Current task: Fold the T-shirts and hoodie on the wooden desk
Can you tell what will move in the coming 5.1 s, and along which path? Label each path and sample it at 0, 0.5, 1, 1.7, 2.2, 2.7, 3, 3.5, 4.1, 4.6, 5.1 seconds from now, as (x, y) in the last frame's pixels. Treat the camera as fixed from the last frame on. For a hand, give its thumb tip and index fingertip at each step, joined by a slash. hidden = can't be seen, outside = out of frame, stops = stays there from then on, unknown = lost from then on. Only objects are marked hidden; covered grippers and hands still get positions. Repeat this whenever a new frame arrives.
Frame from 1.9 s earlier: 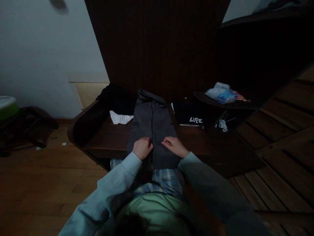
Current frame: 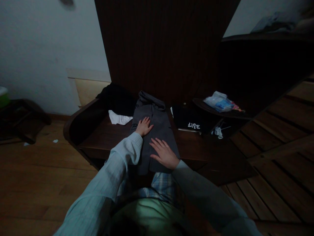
gray T-shirt with black lettering: (153, 132) (153, 133) (153, 132) (152, 134) (152, 136) (153, 123) (152, 123) (152, 123) (152, 123) (153, 123) (153, 128)
left hand: (153, 125)/(151, 121) (148, 124)/(146, 118) (147, 139)/(148, 132) (124, 157)/(131, 150) (131, 152)/(133, 150) (136, 133)/(132, 134) (134, 126)/(133, 124) (131, 127)/(130, 119) (133, 129)/(134, 127) (133, 146)/(134, 136) (131, 153)/(133, 150)
right hand: (151, 156)/(149, 144) (150, 156)/(149, 144) (150, 156)/(148, 144) (180, 161)/(172, 151) (173, 157)/(168, 157) (169, 136)/(170, 135) (171, 131)/(173, 130) (172, 130)/(175, 127) (174, 131)/(172, 130) (173, 149)/(172, 143) (178, 155)/(173, 154)

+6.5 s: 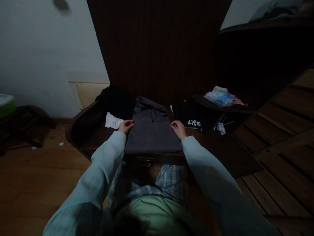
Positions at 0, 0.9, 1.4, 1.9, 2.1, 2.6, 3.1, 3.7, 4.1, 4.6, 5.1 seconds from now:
gray T-shirt with black lettering: (153, 128) (152, 128) (153, 129) (153, 129) (154, 129) (153, 131) (153, 133) stops
left hand: (136, 124)/(134, 122) (131, 124)/(129, 125) (142, 132)/(143, 133) (141, 132)/(141, 132) (137, 125)/(137, 123) (140, 124)/(137, 123) (138, 134)/(139, 131) (137, 143)/(138, 139) (131, 132)/(130, 134) (136, 118)/(137, 116) (130, 118)/(135, 117)
right hand: (171, 126)/(171, 125) (171, 128)/(168, 127) (166, 117)/(163, 105) (160, 112)/(158, 112) (163, 108)/(159, 106) (171, 132)/(164, 129) (175, 141)/(169, 139) (177, 149)/(170, 142) (174, 153)/(170, 149) (174, 152)/(170, 149) (175, 149)/(171, 148)

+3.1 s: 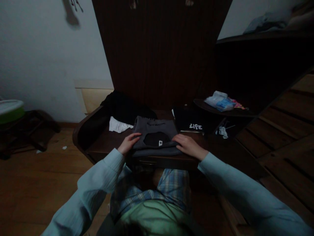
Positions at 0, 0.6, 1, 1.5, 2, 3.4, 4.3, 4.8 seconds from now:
left hand: (141, 138)/(142, 135) (140, 146)/(140, 143) (134, 135)/(133, 137) (139, 122)/(139, 120) (133, 122)/(138, 121) (137, 123)/(138, 119) (143, 127)/(143, 121) (137, 155)/(140, 147)
right hand: (177, 144)/(171, 143) (179, 153)/(172, 146) (176, 156)/(172, 152) (176, 156)/(172, 153) (177, 153)/(173, 152) (171, 124)/(167, 122) (164, 127)/(161, 122) (177, 154)/(172, 149)

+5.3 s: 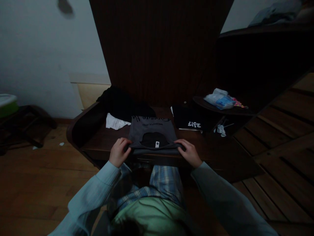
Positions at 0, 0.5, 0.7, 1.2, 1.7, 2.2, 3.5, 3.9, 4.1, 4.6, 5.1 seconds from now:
gray T-shirt with black lettering: (153, 134) (153, 135) (153, 135) (153, 136) (152, 135) (153, 136) (153, 135) (154, 135) (154, 135) (153, 126) (151, 131)
left hand: (130, 146)/(132, 145) (138, 152)/(142, 149) (143, 152)/(147, 144) (145, 152)/(153, 145) (154, 155)/(155, 153) (143, 156)/(144, 143) (135, 133)/(132, 126) (138, 132)/(134, 122) (137, 131)/(137, 123) (153, 149)/(155, 140) (162, 149)/(167, 144)
right hand: (178, 147)/(174, 144) (173, 151)/(170, 150) (169, 151)/(165, 150) (165, 154)/(163, 154) (158, 145)/(159, 146) (179, 147)/(177, 142) (170, 131)/(173, 127) (167, 132)/(170, 124) (168, 131)/(173, 121) (164, 108)/(162, 100) (153, 112)/(152, 109)

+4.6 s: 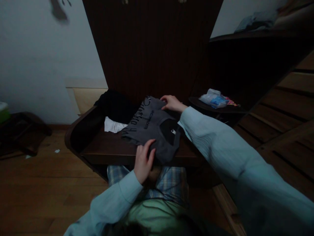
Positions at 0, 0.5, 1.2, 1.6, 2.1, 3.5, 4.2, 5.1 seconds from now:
gray T-shirt with black lettering: (152, 128) (151, 133) (152, 135) (155, 128) (146, 134) (146, 134) (146, 134) (151, 129)
left hand: (153, 150)/(154, 141) (162, 150)/(166, 145) (135, 131)/(132, 134) (136, 129)/(133, 124) (124, 145)/(122, 146) (125, 151)/(125, 147) (125, 134)/(121, 137) (134, 126)/(129, 126)
right hand: (162, 110)/(159, 102) (151, 114)/(150, 111) (170, 132)/(170, 134) (172, 120)/(172, 115) (168, 127)/(170, 130) (171, 145)/(168, 141) (168, 127)/(169, 130) (166, 119)/(166, 117)

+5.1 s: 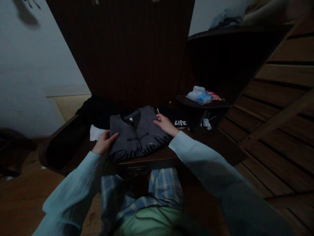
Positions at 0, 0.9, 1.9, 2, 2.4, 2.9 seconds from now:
gray T-shirt with black lettering: (138, 134) (176, 114) stops
crumpled black garment: (101, 111) (101, 111) (101, 111) (101, 111) (106, 114) (106, 116)
left hand: (120, 133)/(115, 133) (166, 117)/(165, 114) (161, 118)/(159, 114) (156, 119)/(154, 114) (129, 124)/(130, 122) (128, 123)/(129, 119)
right hand: (153, 121)/(153, 119) (189, 111)/(184, 107) (166, 114)/(166, 109) (161, 117)/(160, 112) (150, 123)/(146, 118) (143, 126)/(141, 123)

